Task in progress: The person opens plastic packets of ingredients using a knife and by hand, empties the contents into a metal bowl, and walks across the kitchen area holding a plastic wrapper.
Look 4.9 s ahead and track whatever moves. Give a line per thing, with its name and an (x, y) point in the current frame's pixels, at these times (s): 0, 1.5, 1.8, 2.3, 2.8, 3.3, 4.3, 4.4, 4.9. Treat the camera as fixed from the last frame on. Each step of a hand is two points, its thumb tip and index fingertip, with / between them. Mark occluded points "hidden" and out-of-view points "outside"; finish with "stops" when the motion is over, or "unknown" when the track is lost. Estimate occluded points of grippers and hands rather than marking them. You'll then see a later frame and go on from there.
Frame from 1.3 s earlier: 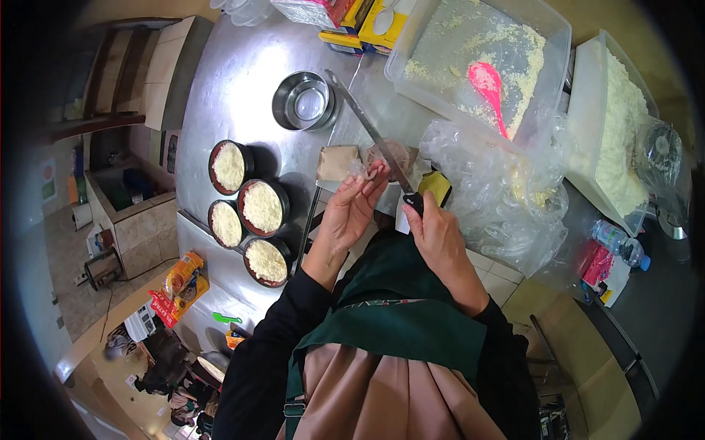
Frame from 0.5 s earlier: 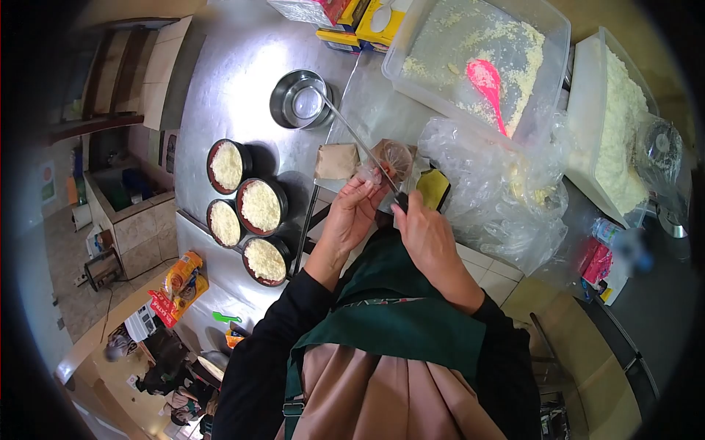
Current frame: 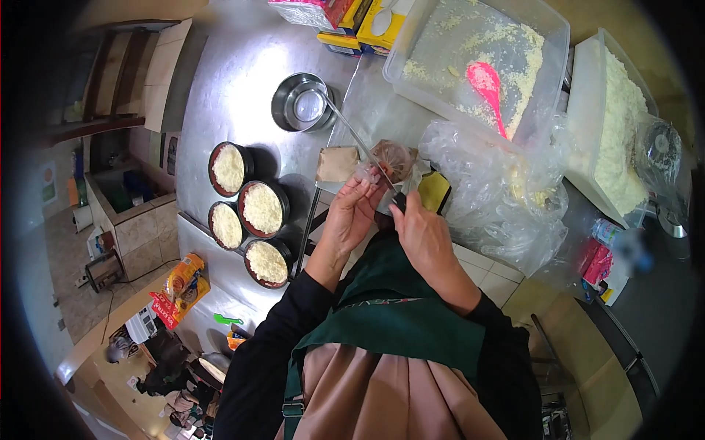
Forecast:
long knife with black handle: (361, 148) (367, 151) (367, 153) (366, 147) (371, 164) (366, 157) (450, 184) (442, 174) (391, 151)
left hand: (367, 181)/(378, 167) (372, 190)/(383, 174) (376, 192)/(387, 175) (374, 192)/(385, 178) (370, 187)/(380, 171) (369, 189)/(380, 171) (351, 167)/(366, 158) (351, 166)/(364, 158) (354, 177)/(364, 167)
right hand: (394, 208)/(412, 207) (403, 211)/(420, 208) (403, 215)/(421, 212) (398, 208)/(416, 207) (404, 223)/(420, 223) (397, 215)/(414, 213) (479, 238)/(483, 234) (472, 235)/(471, 236) (418, 215)/(423, 219)

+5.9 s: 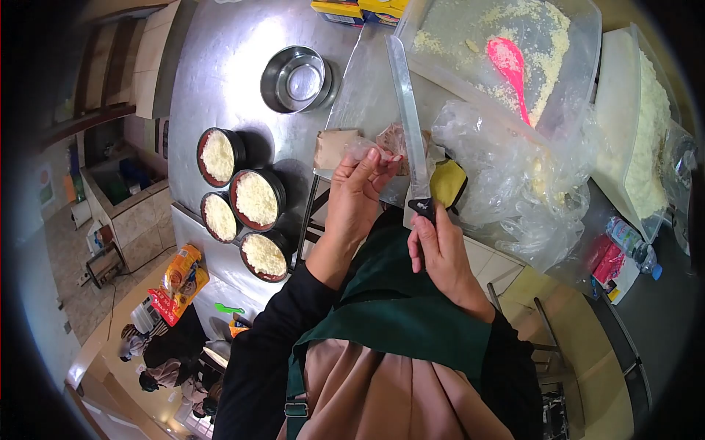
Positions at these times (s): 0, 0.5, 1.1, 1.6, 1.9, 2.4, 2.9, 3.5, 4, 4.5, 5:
long knife with black handle: (411, 126) (384, 134) (384, 124) (389, 131) (391, 131) (387, 118) (383, 133) (386, 118) (384, 129) (445, 165) (452, 215)
clear plastic packet of brown sauce: (389, 147) (403, 154) (404, 154) (406, 155) (407, 156) (408, 157) (406, 154) (416, 162) (411, 155) (403, 155) (405, 151)
left hand: (370, 152)/(378, 151) (378, 160)/(383, 158) (381, 162)/(386, 160) (383, 164)/(389, 162) (383, 165)/(392, 167) (384, 164)/(392, 165) (378, 163)/(385, 161) (392, 174)/(399, 170) (384, 167)/(391, 161) (379, 164)/(388, 160) (373, 157)/(383, 160)
right hand: (417, 217)/(418, 223) (409, 220)/(425, 212) (407, 213)/(424, 209) (410, 215)/(426, 207) (413, 214)/(427, 205) (413, 210)/(426, 201) (414, 219)/(427, 208) (417, 212)/(432, 198) (415, 218)/(432, 208) (474, 236)/(489, 224) (490, 263)/(503, 253)

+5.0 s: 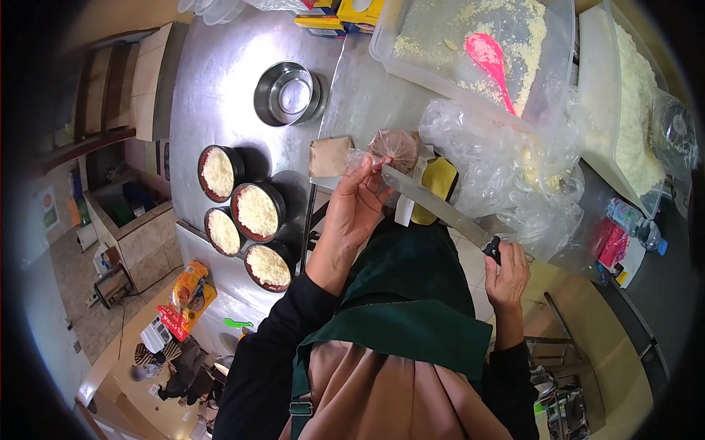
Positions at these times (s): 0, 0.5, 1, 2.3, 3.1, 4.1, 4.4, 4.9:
long knife with black handle: (446, 211) (445, 203) (417, 181) (543, 210) hidden (593, 230) stops
left hand: (361, 160)/(371, 161) (366, 163)/(372, 161) (386, 172)/(392, 170) (374, 148)/(373, 147) (375, 145)/(374, 145) (394, 150)/(386, 129) (388, 152)/(384, 134) (382, 154)/(379, 144)
right hand: (488, 255)/(500, 243) (486, 248)/(498, 236) (450, 241)/(459, 233) (543, 254)/(554, 247) (580, 246)/(592, 236) (403, 151)/(402, 140) (403, 149)/(396, 133) (396, 152)/(389, 138)

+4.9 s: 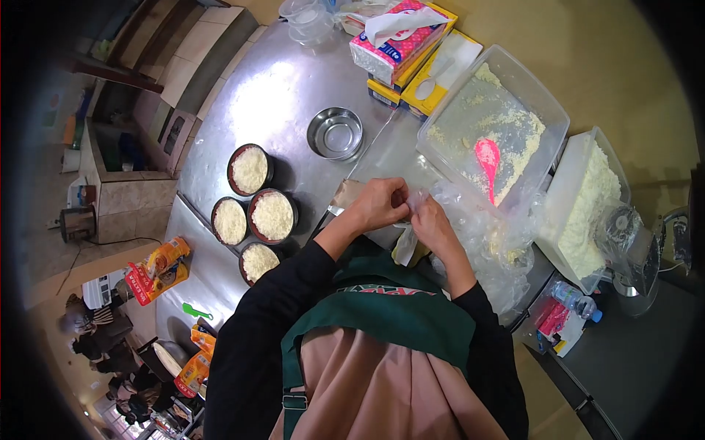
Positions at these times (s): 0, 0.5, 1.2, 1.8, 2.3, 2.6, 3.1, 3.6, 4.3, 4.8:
clear plastic packet of brown sauce: (408, 206) (399, 207) (403, 207) (403, 210) (412, 221) (414, 229) (412, 237) (413, 226) (408, 210) (414, 208)
left hand: (404, 206)/(404, 198) (397, 198)/(396, 197) (393, 170)/(394, 170) (411, 193)/(414, 191) (421, 207)/(421, 202) (421, 219)/(421, 213) (418, 224)/(419, 215) (410, 213)/(412, 211) (374, 157)/(378, 154) (405, 209)/(413, 195)
right hand: (412, 207)/(409, 197) (411, 208)/(410, 201) (416, 214)/(419, 204) (419, 222)/(422, 213) (420, 225)/(421, 214) (418, 227)/(420, 218) (418, 229)/(423, 219) (421, 227)/(423, 218) (424, 223)/(427, 219) (419, 209)/(423, 201)

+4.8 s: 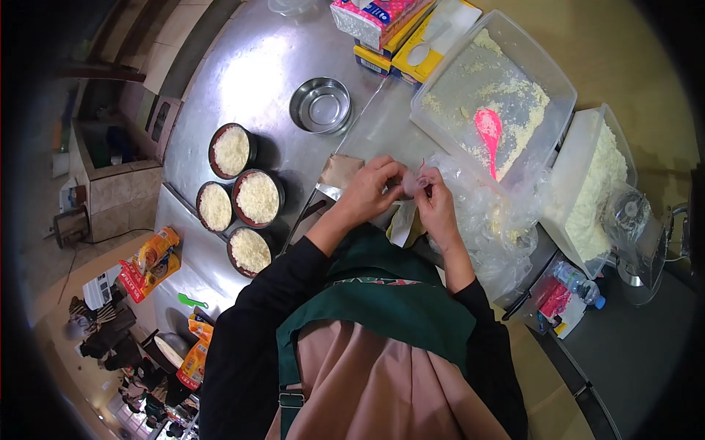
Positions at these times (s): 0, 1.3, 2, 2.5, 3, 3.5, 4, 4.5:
clear plastic packet of brown sauce: (409, 185) (360, 153) (356, 146) (346, 140) (340, 117) (336, 114) (305, 116) (295, 113)
left hand: (398, 187)/(407, 171) (336, 140)/(373, 134) (326, 146)/(368, 136) (306, 133)/(348, 125) (335, 128)/(349, 114) (317, 121)/(326, 112) (285, 103)/(291, 106) (279, 95)/(285, 97)
right hand: (414, 186)/(418, 177) (334, 121)/(345, 125) (322, 120)/(336, 122) (316, 111)/(329, 109) (315, 96)/(330, 97) (319, 92)/(334, 96) (323, 88)/(319, 107) (318, 97)/(298, 107)

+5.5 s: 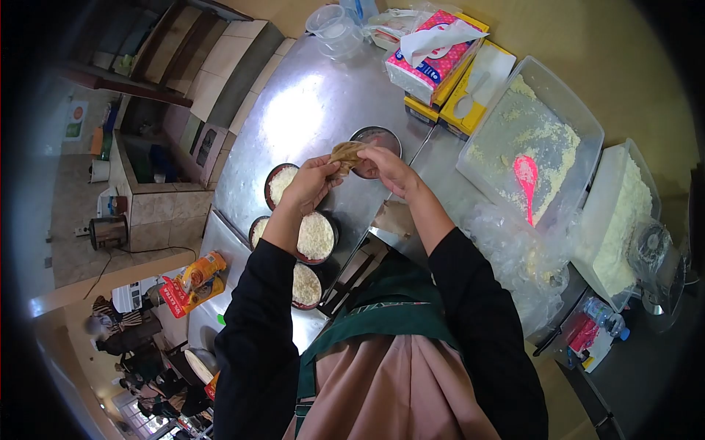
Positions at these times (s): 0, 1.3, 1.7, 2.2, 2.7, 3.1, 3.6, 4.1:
clear plastic packet of brown sauce: (349, 155) (342, 151) (347, 146) (352, 148) (351, 161) (354, 158) (355, 172) (357, 177)
left hand: (337, 161)/(347, 158) (330, 159)/(328, 168) (338, 148)/(345, 160) (340, 155)/(337, 171) (341, 166)/(345, 183) (347, 165)/(349, 181) (342, 189)/(346, 203) (342, 204)/(347, 216)
right hand: (360, 152)/(350, 154) (346, 154)/(333, 153) (342, 155)/(328, 162) (343, 147)/(324, 150) (354, 145)/(348, 153) (351, 149)/(347, 160) (359, 151)/(357, 158) (364, 147)/(363, 152)

